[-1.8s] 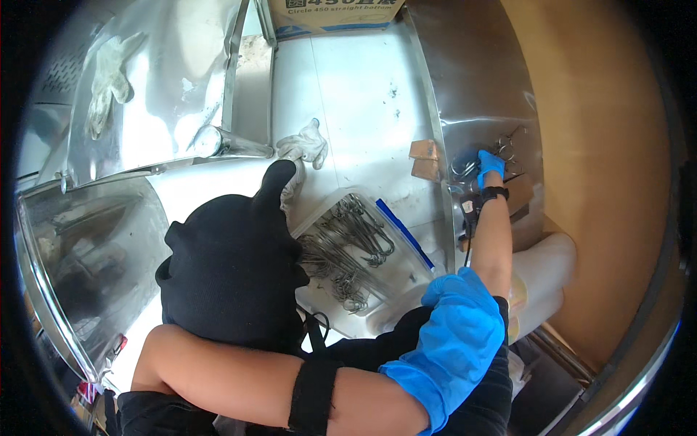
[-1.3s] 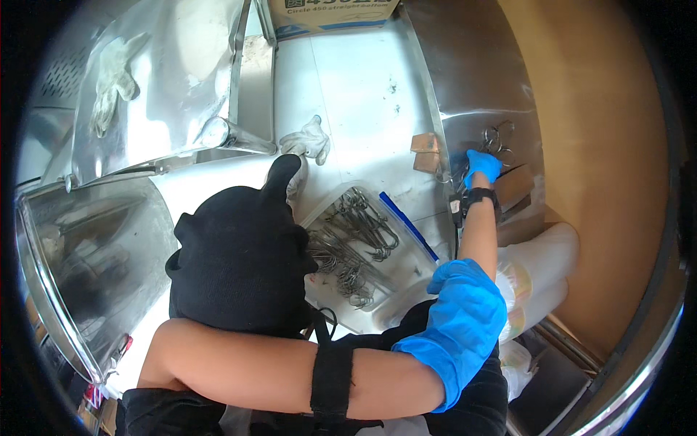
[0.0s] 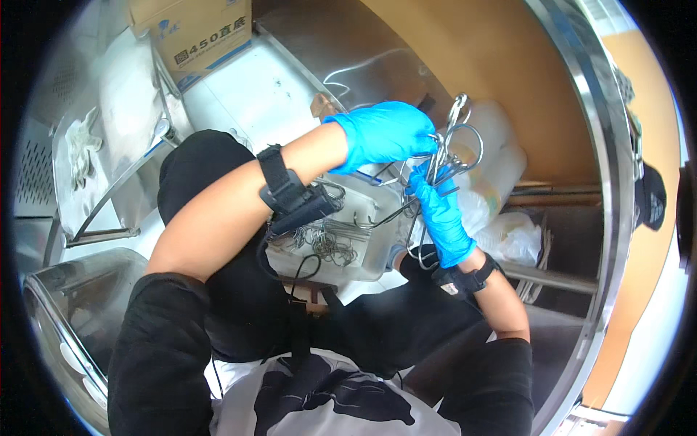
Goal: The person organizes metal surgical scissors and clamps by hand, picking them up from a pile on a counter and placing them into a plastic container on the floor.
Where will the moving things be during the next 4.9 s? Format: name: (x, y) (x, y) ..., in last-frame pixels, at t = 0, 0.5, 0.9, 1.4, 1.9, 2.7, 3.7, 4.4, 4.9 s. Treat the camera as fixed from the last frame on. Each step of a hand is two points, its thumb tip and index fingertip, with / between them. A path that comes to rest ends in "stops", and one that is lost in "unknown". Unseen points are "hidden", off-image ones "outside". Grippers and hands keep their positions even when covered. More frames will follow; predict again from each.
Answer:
bunch of steel ring hooks: (438, 169) (444, 202) (435, 202) (434, 185) (445, 182) (479, 191) (424, 180) (431, 177) (448, 176)
few steel ring hooks: hidden hidden hidden (421, 161) (407, 186) (369, 192) hidden (383, 187) (397, 167)
left hand: (431, 152)/(421, 146) (431, 151)/(436, 151) (430, 155)/(433, 153) (426, 143)/(432, 141) (433, 156)/(420, 161) (368, 188)/(360, 169) (391, 194)/(397, 195) (391, 167)/(394, 168) (402, 154)/(417, 156)
right hand: (419, 177)/(416, 163) (454, 189)/(423, 193) (468, 191)/(443, 182) (449, 184)/(425, 167) (448, 172)/(429, 164) (482, 166)/(461, 161) (414, 174)/(402, 166) (439, 165)/(423, 159) (452, 166)/(435, 155)

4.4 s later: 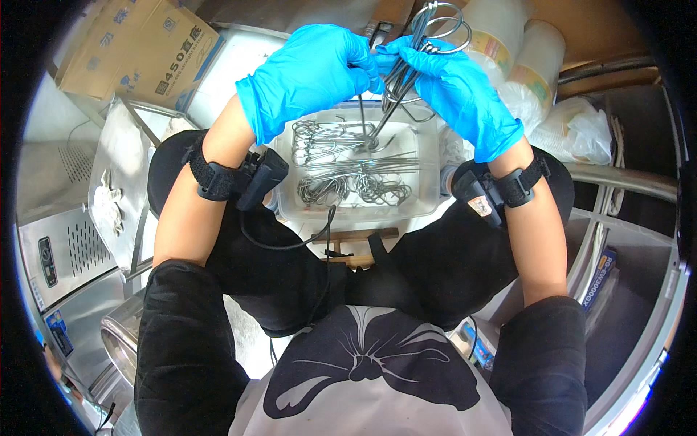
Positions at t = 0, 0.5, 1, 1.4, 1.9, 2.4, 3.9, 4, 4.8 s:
bunch of steel ring hooks: (412, 68) (433, 58) (459, 63) (482, 68) (464, 78) (415, 101) (420, 104) stops
few steel ring hooks: (362, 104) (357, 74) (351, 55) (334, 58) (331, 48) (346, 66) (361, 70) (361, 70) (376, 61)
left hand: (358, 77)/(366, 77) (356, 57)/(378, 50) (347, 34)/(348, 26) (330, 17)/(332, 22) (336, 20)/(339, 30) (377, 47)/(383, 48) (376, 8)/(405, 31) (375, 8)/(403, 31) (366, 20)/(386, 19)
right hand: (410, 48)/(389, 51) (428, 43)/(404, 40) (440, 50)/(430, 49) (474, 36)/(462, 45) (450, 37)/(437, 57) (382, 85)/(378, 85) (391, 90)/(381, 84) (389, 90)/(380, 84) (383, 82)/(381, 88)

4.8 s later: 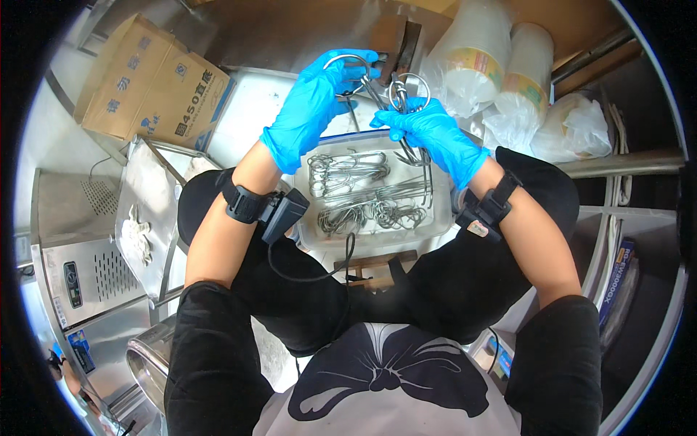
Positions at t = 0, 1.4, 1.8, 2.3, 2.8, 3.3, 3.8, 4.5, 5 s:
bunch of steel ring hooks: (414, 133) (426, 150) (420, 141) (475, 104) (493, 101) (493, 101) (491, 99) (473, 101) (470, 98)
few steel ring hooks: (370, 96) (382, 113) (377, 112) (346, 127) (349, 171) stops
left hand: (352, 63)/(372, 57) (388, 111)/(403, 84) (374, 97)/(382, 80) (325, 113)/(328, 107) (330, 188)/(330, 187) (330, 186)/(336, 182) (325, 194)/(326, 193) (324, 187)/(326, 188) (327, 181)/(329, 169)
right hand: (379, 115)/(379, 121) (393, 141)/(382, 134) (386, 126)/(383, 126) (450, 64)/(437, 70) (477, 66)/(461, 69) (478, 68)/(457, 72) (474, 73)/(455, 70) (442, 66)/(435, 79) (445, 76)/(433, 78)

